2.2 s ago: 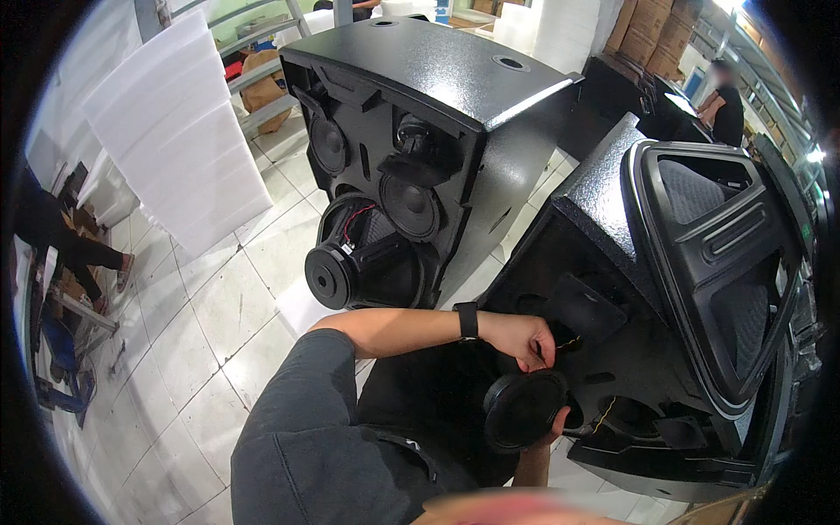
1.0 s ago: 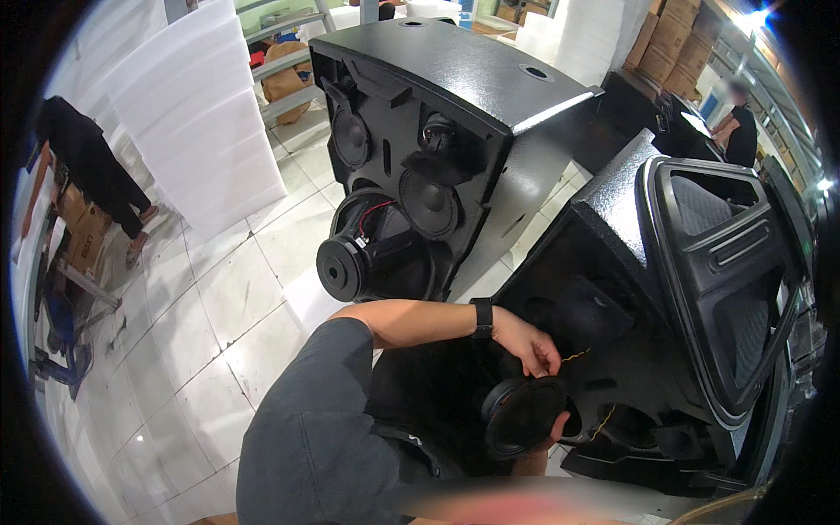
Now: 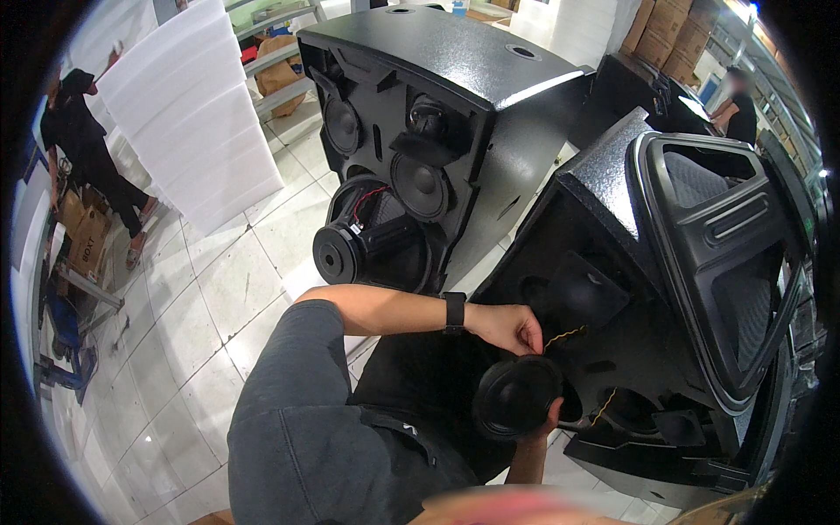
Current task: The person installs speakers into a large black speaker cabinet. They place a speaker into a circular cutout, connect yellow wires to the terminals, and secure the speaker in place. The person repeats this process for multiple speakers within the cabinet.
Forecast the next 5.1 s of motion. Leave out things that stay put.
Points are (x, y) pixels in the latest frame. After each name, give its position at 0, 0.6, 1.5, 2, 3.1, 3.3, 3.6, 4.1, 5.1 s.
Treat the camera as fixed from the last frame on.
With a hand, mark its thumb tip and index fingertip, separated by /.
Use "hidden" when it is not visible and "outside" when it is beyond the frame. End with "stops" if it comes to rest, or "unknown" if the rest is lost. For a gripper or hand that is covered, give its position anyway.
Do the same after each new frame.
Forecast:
small round black speaker driver: (517, 396) (515, 397) (515, 402) (515, 402) (535, 393) (541, 396) (543, 404) (522, 406) (513, 334)
twisted yellow and black wire: (562, 336) (564, 336) (571, 339) (570, 337) (566, 337) (566, 336) (562, 338) (566, 324) (584, 317)
left hand: (531, 360)/(539, 359) (527, 364)/(536, 361) (525, 367)/(529, 366) (528, 368)/(536, 363) (548, 367)/(549, 367) (551, 371)/(552, 373) (549, 370)/(552, 374) (535, 369)/(551, 367) (475, 325)/(482, 296)
right hand: (564, 399)/(537, 371) (559, 399)/(531, 373) (563, 400)/(535, 372) (564, 401)/(535, 373) (562, 374)/(540, 356) (563, 375)/(540, 357) (566, 381)/(542, 363) (560, 402)/(538, 378) (522, 368)/(558, 324)

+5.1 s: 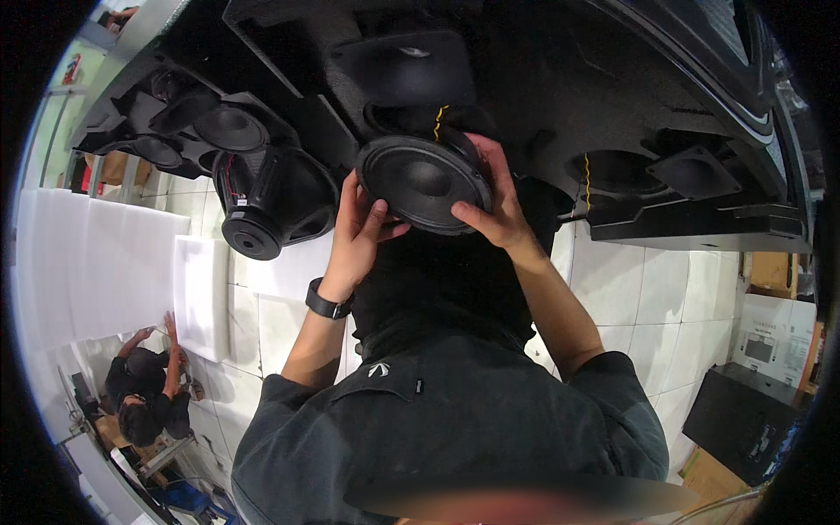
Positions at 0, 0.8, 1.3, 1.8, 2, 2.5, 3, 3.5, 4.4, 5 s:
small round black speaker driver: (423, 181) (421, 159) (426, 147) stops
left hand: (380, 201)/(367, 167) (385, 176)/(374, 150) (384, 168)/(373, 144) (381, 171)/(372, 151) stops
right hand: (453, 212)/(465, 135) (447, 169)/(469, 136) (457, 164)/(475, 133) (445, 155)/(454, 131) (443, 151)/(452, 131) (443, 152)/(450, 135) (444, 153)/(452, 134) (446, 153)/(453, 138) (448, 154)/(465, 131) (452, 163)/(466, 142)

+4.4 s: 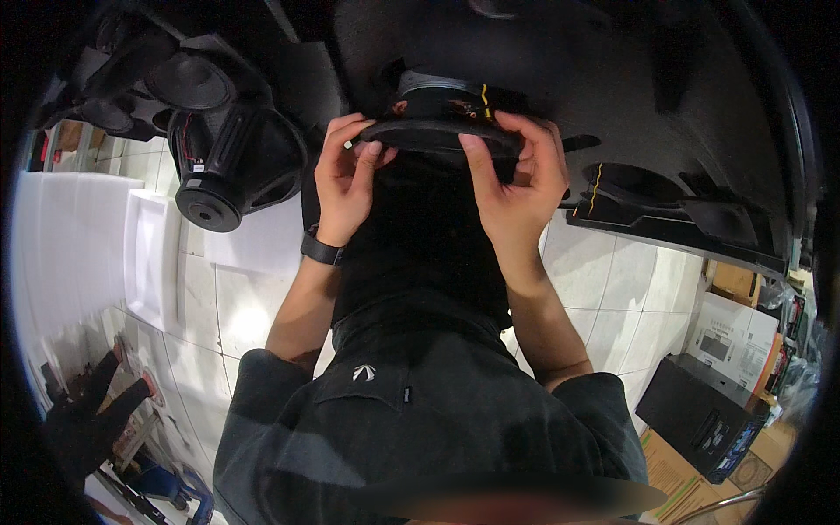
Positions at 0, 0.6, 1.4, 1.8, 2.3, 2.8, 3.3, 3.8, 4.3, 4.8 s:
twisted yellow and black wire: (486, 100) (486, 100) (489, 99) (489, 96) (494, 91) (495, 98) (495, 96) (492, 95) (492, 118) (488, 110)
right hand: (467, 137)/(493, 113) (470, 148)/(490, 126) (493, 135)/(485, 122) (491, 136)/(491, 121) (497, 136)/(495, 120) (503, 144)/(498, 129) (498, 139)/(490, 127) (501, 136)/(493, 123) (501, 119)/(496, 108) (493, 126)/(493, 118)

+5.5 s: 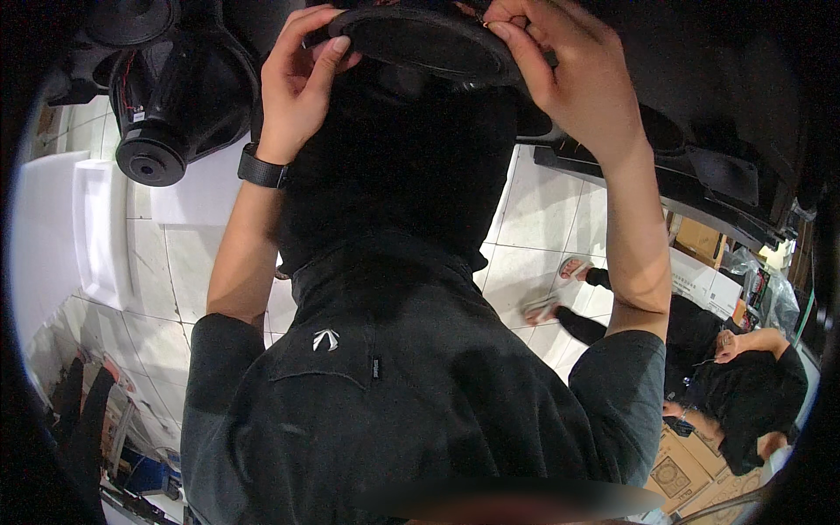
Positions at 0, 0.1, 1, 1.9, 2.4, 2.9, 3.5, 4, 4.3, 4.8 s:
twisted yellow and black wire: hidden hidden outside (492, 11) (495, 5) (498, 4) (493, 14) (493, 4) (495, 2) (494, 10)
left hand: (337, 45)/(329, 14) (339, 45)/(332, 14) (343, 43)/(340, 12) (343, 42)/(339, 14) (344, 42)/(342, 15) stops
right hand: (504, 21)/(503, 18) (506, 23)/(503, 18) (501, 26)/(504, 19) (505, 51)/(499, 26) (493, 54)/(489, 32) (492, 47)/(497, 40) (513, 54)/(511, 36) (495, 49)/(487, 34) (499, 46)/(502, 38) (502, 49)/(502, 45)

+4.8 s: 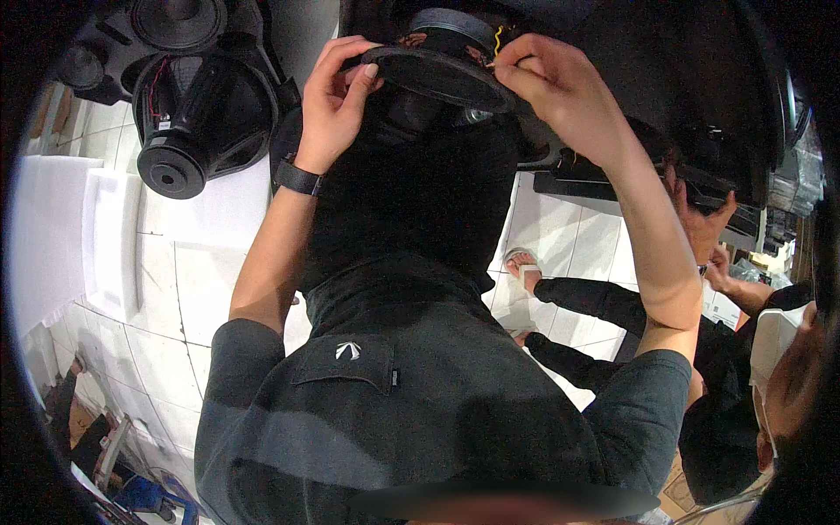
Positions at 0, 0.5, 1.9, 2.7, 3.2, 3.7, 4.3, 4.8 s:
small round black speaker driver: (442, 63) (437, 63) (411, 63) (391, 61) (392, 67) (384, 58) stops
left hand: (374, 68)/(376, 44) (370, 68)/(371, 46) (351, 68)/(347, 46) (347, 70)/(343, 48) stops
right hand: (506, 73)/(505, 70) (499, 74)/(495, 59) (470, 74)/(466, 55) (466, 64)/(478, 76) (464, 67)/(469, 51) (471, 66)/(478, 76) (462, 73)/(459, 62) (468, 66)/(477, 60)

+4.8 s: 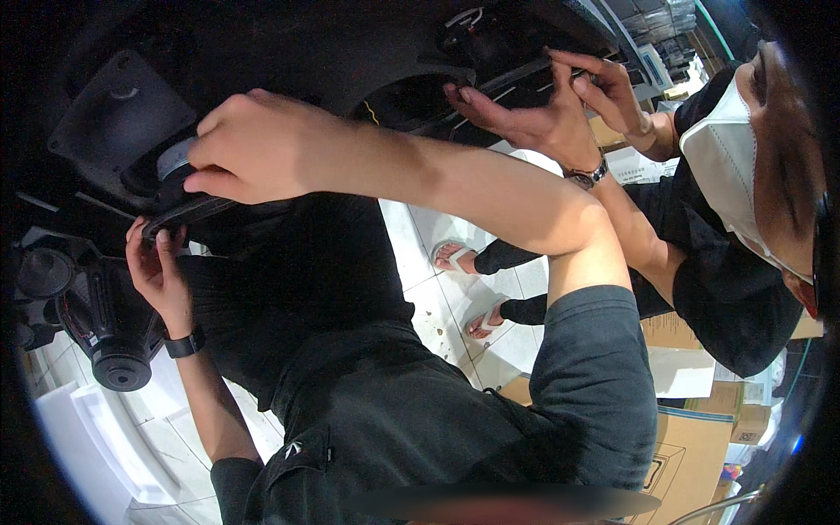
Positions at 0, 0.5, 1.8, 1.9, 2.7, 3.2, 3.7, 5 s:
small round black speaker driver: (184, 202) (187, 198) (212, 183) (210, 186) (212, 179) (210, 181) (211, 187) (206, 181)
twisted yellow and black wire: hidden hidden (216, 134) (214, 135) (226, 136) (234, 131) (229, 142) (206, 141)
left hand: (161, 236)/(148, 221) (161, 233)/(149, 220) (175, 223)/(168, 207) (177, 223)/(169, 208) (187, 219)/(179, 203) (189, 219)/(184, 203) (193, 219)/(189, 204) (172, 228)/(166, 212)
right hand: (199, 187)/(213, 166) (203, 182)/(218, 174) (223, 166)/(245, 159) (224, 166)/(245, 157) (256, 154)/(253, 141) (254, 151)/(277, 151) (263, 162)/(260, 157) (219, 172)/(236, 169)

